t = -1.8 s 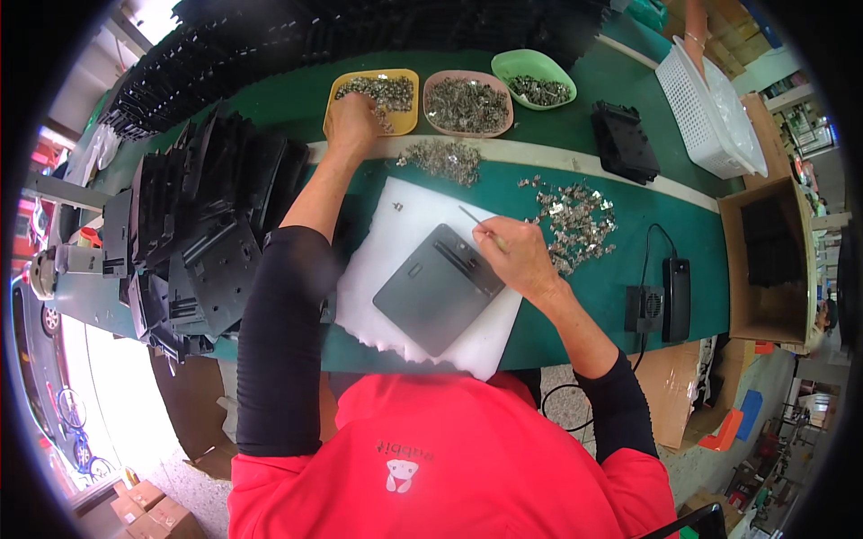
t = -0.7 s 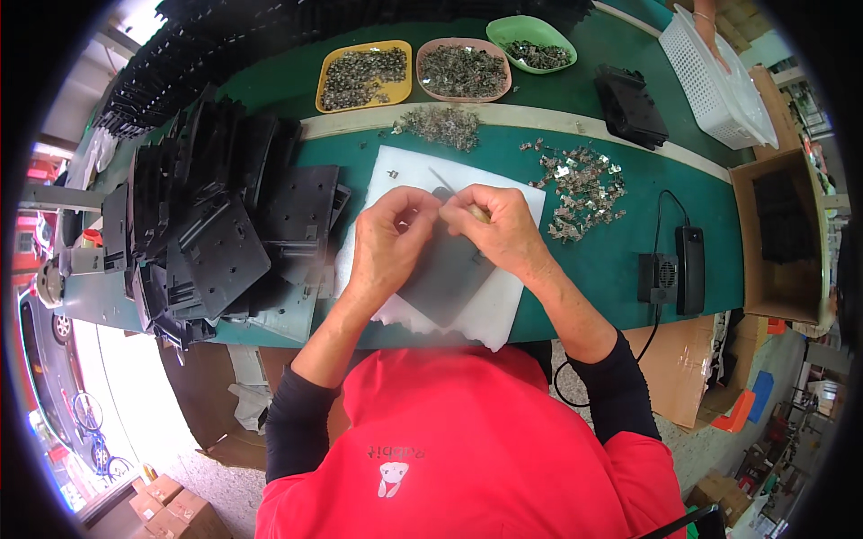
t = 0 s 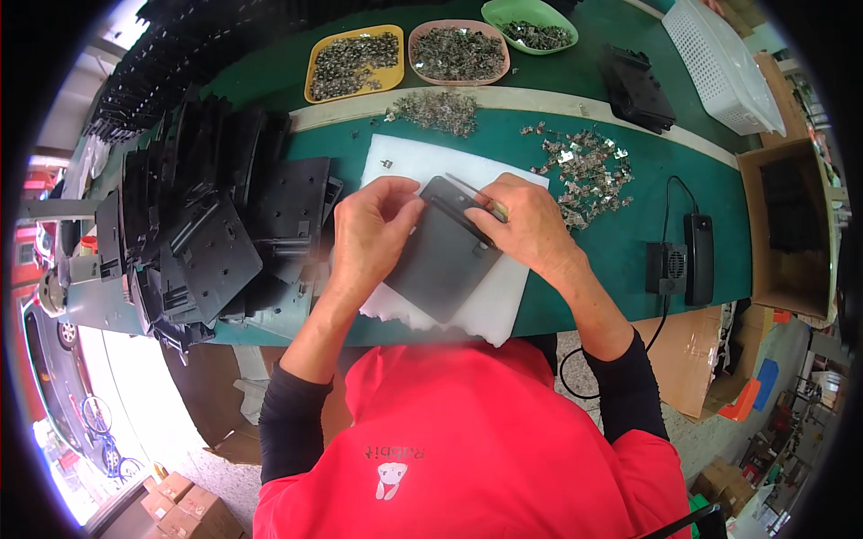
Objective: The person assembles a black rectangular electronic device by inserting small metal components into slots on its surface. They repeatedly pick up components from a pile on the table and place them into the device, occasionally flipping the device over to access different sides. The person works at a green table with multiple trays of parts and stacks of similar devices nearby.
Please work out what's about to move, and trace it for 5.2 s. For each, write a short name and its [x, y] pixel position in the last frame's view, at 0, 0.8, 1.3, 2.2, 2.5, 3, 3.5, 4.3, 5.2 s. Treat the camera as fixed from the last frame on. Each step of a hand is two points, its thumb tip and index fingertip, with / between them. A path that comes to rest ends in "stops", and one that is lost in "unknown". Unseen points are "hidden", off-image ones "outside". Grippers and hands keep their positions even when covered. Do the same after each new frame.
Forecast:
black plastic device panel: [442, 251] [445, 257] [440, 250] [440, 255] [443, 254] [449, 258] [470, 203] [429, 219] [430, 217]
small yellow-handled screwdriver: [483, 201] [469, 205] [470, 205] [451, 211] [448, 208] [462, 207] [544, 182] [484, 258] [510, 229]
left hand: [416, 203]/[414, 195] [419, 211]/[422, 204] [420, 237]/[427, 197] [423, 218]/[413, 198] [423, 213]/[419, 197] [429, 218]/[426, 201] [455, 222]/[472, 198] [459, 268]/[462, 249] [465, 266]/[460, 244]
right hand: [472, 213]/[484, 202] [469, 221]/[474, 211] [469, 221]/[477, 212] [481, 237]/[461, 204] [483, 234]/[454, 204] [473, 239]/[453, 205] [549, 206]/[538, 194] [497, 267]/[503, 268] [509, 223]/[502, 224]

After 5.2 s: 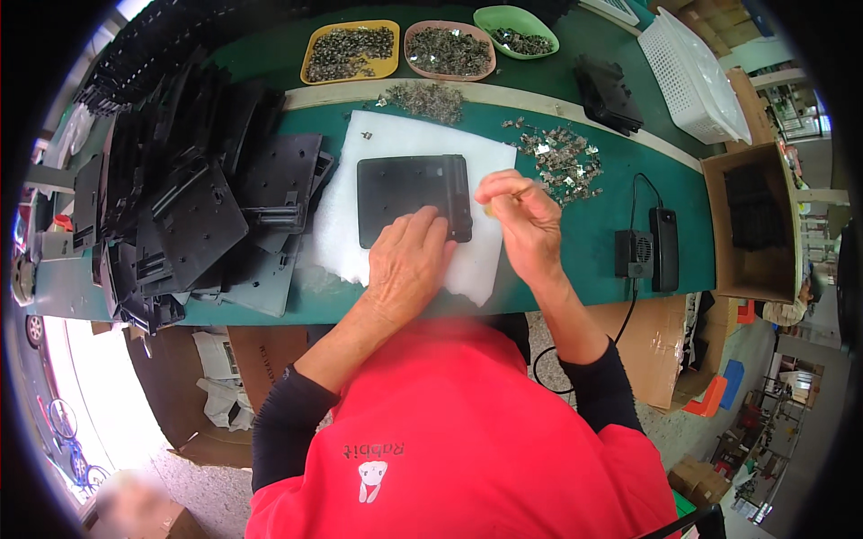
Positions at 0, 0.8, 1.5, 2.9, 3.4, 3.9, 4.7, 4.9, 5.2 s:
black plastic device panel: [413, 199] [412, 198] [410, 197] [412, 199] [413, 195] [416, 171] [661, 68] [613, 93] [608, 91]
small yellow-handled screwdriver: [494, 206] [459, 129] [519, 135] [466, 152] [527, 129] [477, 161] [591, 130] [610, 126] [633, 122]
left hand: [445, 247]/[442, 224] [450, 244]/[448, 219] [463, 241]/[459, 195] [465, 237]/[458, 206] [460, 235]/[461, 208] [453, 225]/[453, 184] [432, 203]/[434, 169] [437, 211]/[443, 182] [443, 206]/[445, 182]
right hand: [492, 202]/[486, 201] [457, 123]/[453, 133] [497, 110]/[478, 96] [463, 145]/[452, 141] [495, 116]/[484, 111] [448, 168]/[451, 185] [666, 97]/[672, 99] [644, 104]/[645, 90] [639, 123]/[632, 105]

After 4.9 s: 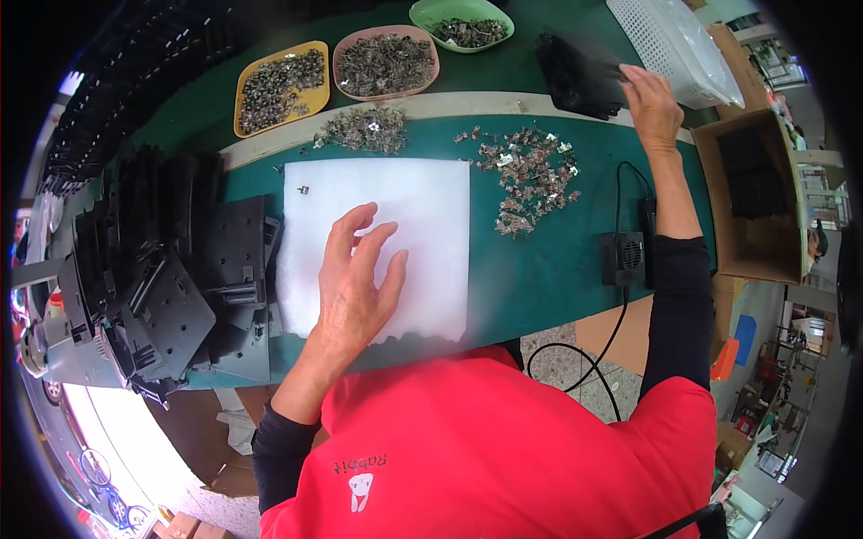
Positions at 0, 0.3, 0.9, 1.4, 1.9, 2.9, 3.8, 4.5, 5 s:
black plastic device panel: [170, 310] [170, 310] [170, 310] [166, 307] [392, 278] [418, 261] [365, 254] [396, 287] [412, 271]
small yellow-handled screwdriver: [585, 113] [612, 102] [556, 107] [496, 118] [479, 113] [453, 161] [450, 153] [431, 208] [495, 252]
small metal clip: hidden hidden hidden hidden hidden hidden hidden [381, 238] [456, 217]
left hand: [396, 255]/[395, 225] [399, 250]/[397, 226] [265, 216]/[253, 192] [195, 335]/[185, 297] [404, 325]/[427, 298] [458, 313]/[444, 243] [309, 274]/[292, 251] [370, 235]/[381, 236] [426, 275]/[413, 210]
right hand: [623, 81]/[622, 65] [620, 102]/[609, 82] [623, 103]/[611, 76] [490, 132]/[488, 124] [484, 126]/[480, 119] [438, 179]/[445, 173] [429, 174]/[442, 172] [386, 230]/[388, 233] [459, 214]/[463, 221]

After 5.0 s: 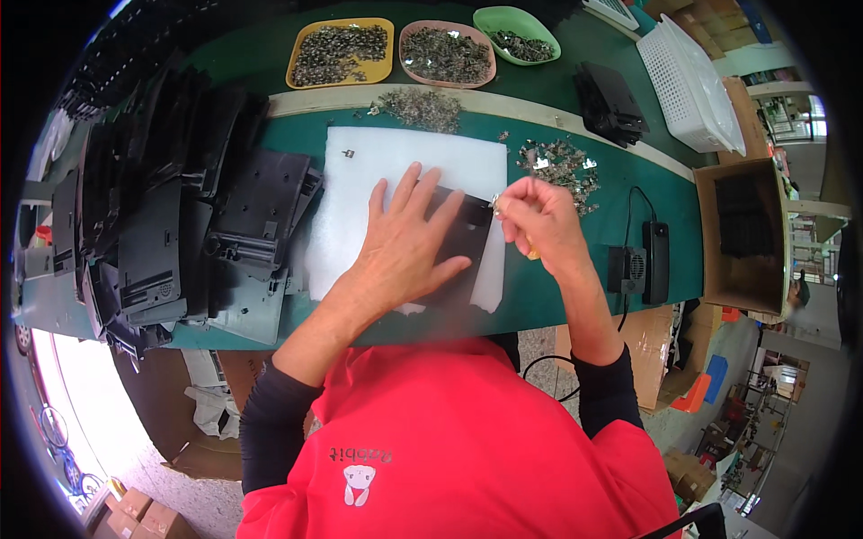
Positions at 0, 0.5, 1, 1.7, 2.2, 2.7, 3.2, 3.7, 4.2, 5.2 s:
black plastic device panel: [445, 249] [441, 263] [440, 264] [427, 265] [430, 267] [435, 268] [436, 267] [436, 270] [446, 257] [447, 258]
small yellow-handled screwdriver: [526, 243] [493, 192] [487, 194] [475, 209] [456, 217] [453, 216] [458, 219] [439, 213] [434, 211] hidden
small metal clip: [495, 205] [468, 215] [463, 215] hidden hidden hidden hidden hidden hidden hidden
left hand: [456, 256]/[459, 190] [452, 257]/[429, 201] [456, 256]/[434, 200] [434, 245]/[404, 200] [438, 244]/[412, 199] [434, 244]/[416, 204] [432, 241]/[409, 205] [431, 242]/[410, 218] [424, 233]/[403, 230] [428, 237]/[410, 230]
right hand: [499, 203]/[500, 210] [472, 204]/[476, 204] [467, 205]/[479, 206] [491, 230]/[474, 207] [472, 250]/[466, 225] [477, 249]/[455, 205] [491, 237]/[468, 202] [465, 249]/[450, 211] [458, 246]/[440, 206] [441, 247]/[441, 217]

